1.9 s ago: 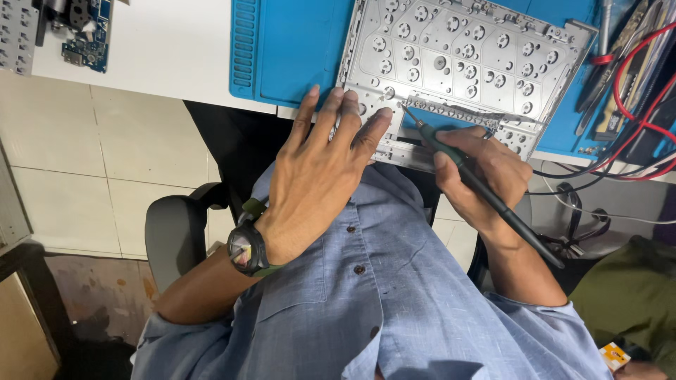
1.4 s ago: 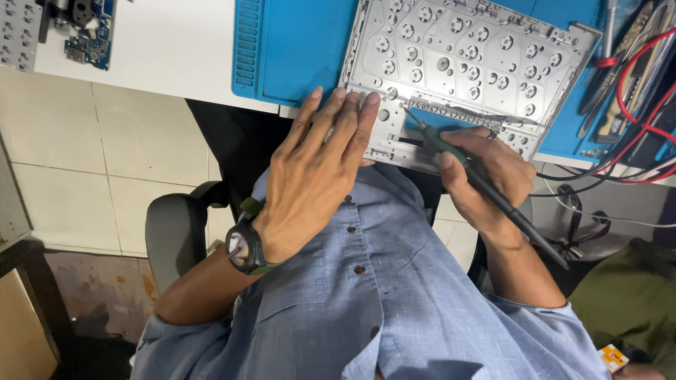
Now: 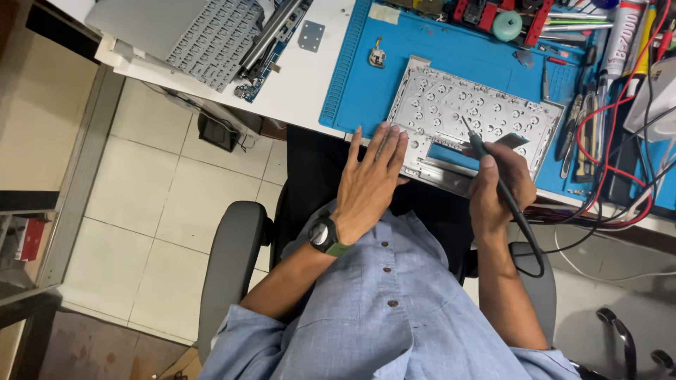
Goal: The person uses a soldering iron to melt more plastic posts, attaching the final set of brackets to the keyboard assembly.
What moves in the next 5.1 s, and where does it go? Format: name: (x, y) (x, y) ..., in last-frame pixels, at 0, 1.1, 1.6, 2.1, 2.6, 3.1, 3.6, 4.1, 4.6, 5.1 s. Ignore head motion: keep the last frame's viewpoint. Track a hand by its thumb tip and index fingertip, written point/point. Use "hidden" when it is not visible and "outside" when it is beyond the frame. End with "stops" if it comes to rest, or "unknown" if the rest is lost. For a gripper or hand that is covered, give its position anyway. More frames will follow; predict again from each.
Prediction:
green and black soldering iron: (487, 160) (581, 140) (584, 141) (533, 181) (461, 189) (464, 190) (462, 186) (456, 184) stops
small silver scrap piece with orange ribbon: (377, 56) (377, 56) (370, 55) (407, 91) (419, 108) (425, 108) (425, 109) (418, 106) (417, 109) (416, 112)
left hand: (414, 171)/(407, 135) (412, 179)/(400, 135) (370, 72)/(372, 53) (401, 107)/(399, 100) (414, 129)/(413, 123) (425, 131)/(420, 123) (423, 132)/(419, 124) (411, 128)/(414, 123) (410, 132)/(413, 128) (412, 136)/(412, 128)
right hand: (489, 157)/(488, 144) (581, 142)/(596, 127) (586, 143)/(600, 129) (524, 175)/(533, 173) (444, 188)/(458, 179) (447, 187)/(462, 178) (445, 181)/(459, 172) (438, 178)/(451, 170) stops

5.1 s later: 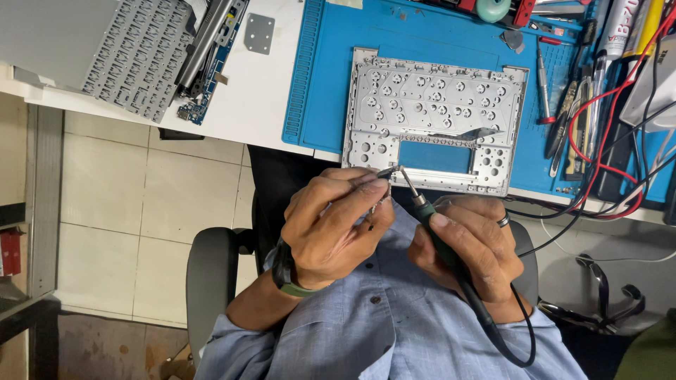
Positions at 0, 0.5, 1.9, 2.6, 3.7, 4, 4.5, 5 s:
green and black soldering iron: (437, 234) (436, 232) (445, 225) (440, 225) (445, 210) (457, 183) (441, 195) (392, 188)
small silver scrap piece with orange ribbon: (384, 173) (383, 172) (382, 177) (385, 166) (368, 156) (321, 109) (317, 103) (317, 103)
left hand: (383, 185)/(382, 183) (382, 183)/(380, 182) (380, 186)/(380, 184) (386, 174)/(381, 173) (363, 167)/(364, 160) (329, 111)/(321, 98) (333, 171)/(330, 178) (354, 165)/(355, 184)
right hand: (419, 226)/(433, 220) (419, 223)/(432, 219) (426, 218)/(441, 209) (425, 220)/(439, 214) (427, 207)/(442, 197) (439, 178)/(452, 165) (428, 189)/(437, 183) (381, 187)/(380, 178)

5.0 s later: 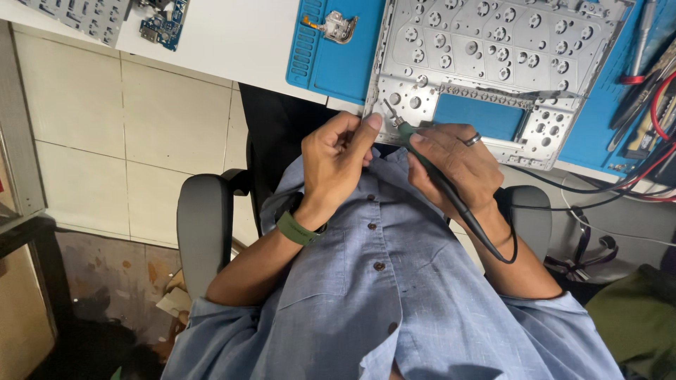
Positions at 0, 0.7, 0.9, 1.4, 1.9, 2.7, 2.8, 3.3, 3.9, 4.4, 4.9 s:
green and black soldering iron: (425, 156) (419, 155) (421, 151) (447, 157) (430, 154) (442, 146) stops
left hand: (376, 119)/(374, 142) (365, 110)/(372, 147) (376, 124)/(373, 141) (379, 128)/(374, 141) (382, 126)/(374, 142) (376, 112)/(370, 146) stops
right hand: (410, 153)/(410, 141) (407, 156)/(406, 143) (408, 155)/(407, 142) (425, 152)/(431, 140) (410, 150)/(413, 138) (418, 136)/(423, 123) (419, 135)/(424, 124) (420, 140)/(423, 125) (422, 141)/(430, 124) (420, 138)/(426, 124) (418, 138)/(423, 127)

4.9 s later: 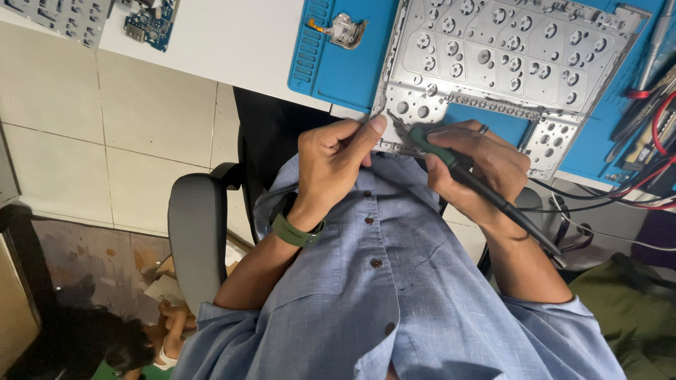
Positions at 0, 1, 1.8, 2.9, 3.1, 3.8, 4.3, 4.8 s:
green and black soldering iron: (447, 159) (443, 163) (446, 164) (445, 163) (442, 163) (448, 161) (443, 166) (432, 164)
left hand: (383, 123)/(372, 159) (382, 122)/(371, 160) (384, 123)/(370, 159) (383, 122)/(365, 160) (381, 121)/(352, 165) (382, 123)/(371, 157) stops
right hand: (426, 151)/(432, 140) (421, 161)/(429, 149) (423, 161)/(432, 148) (420, 151)/(428, 139) (419, 156)/(422, 139) (427, 149)/(436, 135) (424, 161)/(427, 151) (416, 167)/(419, 154)

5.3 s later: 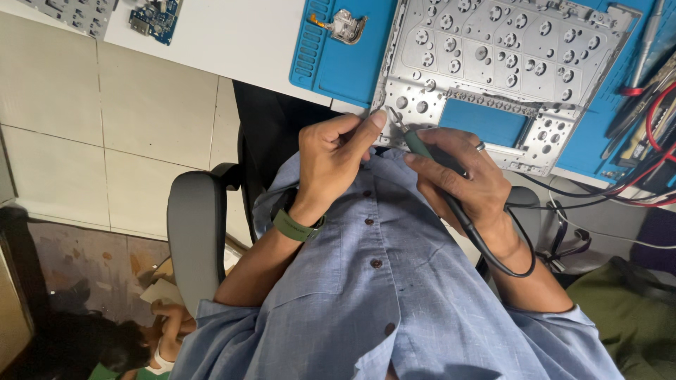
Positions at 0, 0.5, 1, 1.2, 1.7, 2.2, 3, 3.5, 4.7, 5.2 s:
right hand: (417, 163)/(406, 160) (420, 160)/(407, 158) (420, 158)/(407, 157) (416, 161)/(402, 161) (421, 155)/(415, 145) (415, 162)/(405, 160) (419, 155)/(412, 148) (418, 158)/(408, 159) (419, 157)/(409, 156) (419, 160)/(410, 161)

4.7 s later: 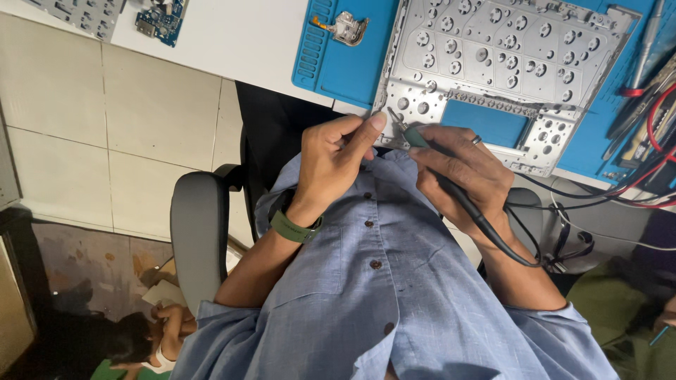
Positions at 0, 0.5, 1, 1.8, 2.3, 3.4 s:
green and black soldering iron: (431, 159) (433, 163) (432, 158) (441, 164) (654, 196) outside
silver laptop keyboard assembly: (495, 73) (495, 73) (495, 73) (495, 73) (514, 83) (673, 228)
left hand: (382, 119)/(373, 155) (381, 118)/(372, 154) (382, 120)/(371, 155) (380, 120)/(375, 153) (400, 137)/(397, 121) (415, 256)/(334, 197)
right hand: (419, 157)/(409, 156) (420, 161)/(411, 161) (419, 157)/(411, 156) (417, 160)/(420, 150) outside/(663, 138) outside

